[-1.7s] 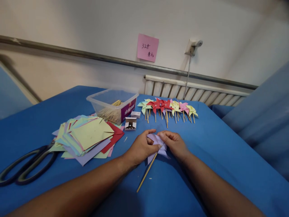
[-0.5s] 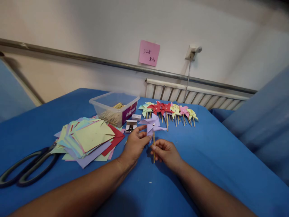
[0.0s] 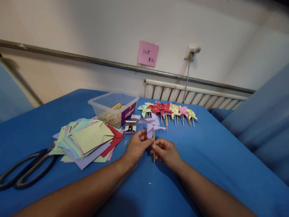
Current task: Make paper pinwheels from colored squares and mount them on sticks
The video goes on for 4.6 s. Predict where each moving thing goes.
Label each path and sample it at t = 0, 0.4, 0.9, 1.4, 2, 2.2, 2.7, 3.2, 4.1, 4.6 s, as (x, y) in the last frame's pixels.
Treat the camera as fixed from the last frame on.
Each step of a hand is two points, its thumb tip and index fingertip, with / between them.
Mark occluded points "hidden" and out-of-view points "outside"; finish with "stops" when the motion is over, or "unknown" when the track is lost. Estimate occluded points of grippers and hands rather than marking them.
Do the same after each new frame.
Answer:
lavender paper pinwheel on a stick: (154, 127) (169, 116) (189, 111) (192, 112) (194, 113) (194, 113) stops
pale yellow slit paper square: (93, 136) (93, 136) (93, 136) (93, 136) (93, 136) (93, 136) (93, 136) (93, 136) (97, 136) (95, 130)
left hand: (155, 138)/(151, 132) (154, 139)/(151, 133) (154, 140)/(153, 136) (155, 140)/(154, 137) (155, 142)/(155, 138) (156, 143)/(155, 139) (156, 155)/(159, 152) (151, 154)/(154, 152) (100, 145)/(98, 142) (97, 133)/(93, 140)
right hand: (151, 144)/(153, 149) (165, 129)/(168, 131) (190, 122)/(189, 124) (192, 121)/(191, 122) (193, 121)/(193, 122) (194, 121)/(195, 122) (157, 137)/(157, 134) (151, 138)/(149, 145) (148, 147)/(148, 148) (147, 148)/(146, 148)

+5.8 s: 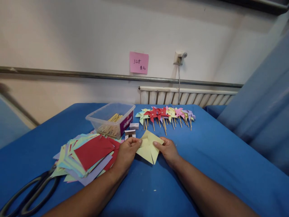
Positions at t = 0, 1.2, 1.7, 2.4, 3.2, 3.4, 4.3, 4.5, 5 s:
pale yellow slit paper square: (149, 146) (148, 144) (151, 138) (151, 140) (149, 141) (150, 138) (147, 142) (145, 141) (143, 141)
left hand: (144, 140)/(141, 144) (144, 141)/(143, 141) (149, 145)/(147, 145) (147, 144)/(146, 145) (142, 140)/(142, 142) (136, 136)/(141, 139) (147, 143)/(151, 145) (144, 141)/(147, 139) (143, 141)/(144, 135)
right hand: (153, 142)/(155, 144) (151, 146)/(153, 148) (153, 144)/(153, 145) (161, 136)/(152, 141) (153, 144)/(154, 149) (155, 143)/(155, 146) (150, 147)/(153, 157) (150, 148)/(151, 151) (151, 156)/(147, 142)

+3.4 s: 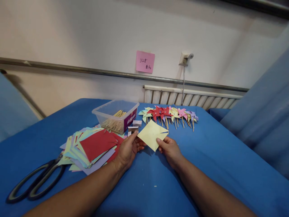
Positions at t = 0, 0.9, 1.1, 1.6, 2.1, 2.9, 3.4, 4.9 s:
pale yellow slit paper square: (153, 134) (150, 138) (147, 137) (146, 137) (147, 138) stops
left hand: (139, 132)/(143, 135) (150, 139)/(153, 141) (147, 137)/(149, 135) (145, 137)/(146, 131) (149, 140)/(151, 135) (152, 141)/(154, 140) stops
right hand: (157, 139)/(157, 143) (152, 143)/(154, 153) (152, 144)/(153, 148) (153, 152)/(149, 138) (153, 145)/(153, 148) stops

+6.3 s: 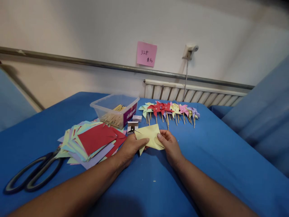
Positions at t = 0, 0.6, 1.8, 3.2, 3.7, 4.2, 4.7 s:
pale yellow slit paper square: (149, 137) (153, 146) (153, 140) (148, 134) (148, 135) stops
left hand: (150, 140)/(151, 139) (154, 148)/(154, 147) (154, 140)/(155, 138) (149, 136)/(149, 137) (150, 139)/(149, 142) stops
right hand: (158, 135)/(158, 133) (151, 144)/(150, 140) (156, 137)/(154, 134) (152, 142)/(153, 144) (153, 140)/(154, 143) (153, 140)/(156, 145) (153, 141)/(156, 145)

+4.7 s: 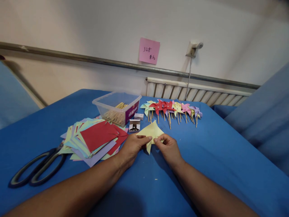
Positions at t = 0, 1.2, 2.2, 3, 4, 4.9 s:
pale yellow slit paper square: (151, 134) (151, 135) (152, 137) (155, 143) (155, 138) (152, 138)
left hand: (154, 137)/(151, 141) (153, 137)/(149, 143) (155, 139)/(155, 142) (153, 138)/(149, 141) (156, 138)/(156, 139) (153, 137)/(153, 136)
right hand: (155, 139)/(158, 143) (155, 138)/(158, 143) (160, 134)/(161, 132) (152, 142)/(150, 137) (156, 136)/(155, 131) (159, 135)/(155, 135)

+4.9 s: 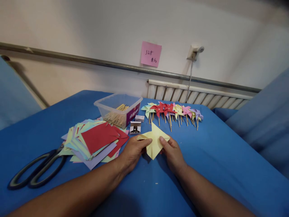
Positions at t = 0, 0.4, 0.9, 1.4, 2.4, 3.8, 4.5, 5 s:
pale yellow slit paper square: (154, 140) (151, 135) (150, 135) (153, 138) (154, 139) (153, 140) (155, 148) (157, 143)
left hand: (155, 139)/(154, 139) (151, 136)/(151, 134) (150, 136)/(148, 136) (154, 139)/(151, 139) (155, 140)/(151, 141) (155, 142)/(153, 140) (156, 146)/(154, 147) (158, 143)/(159, 139)
right hand: (160, 138)/(156, 138) (160, 140)/(165, 125) (157, 149)/(153, 146) (155, 142)/(158, 146) (156, 142)/(159, 146) (161, 139)/(165, 131) (155, 144)/(158, 146) (159, 139)/(161, 141)

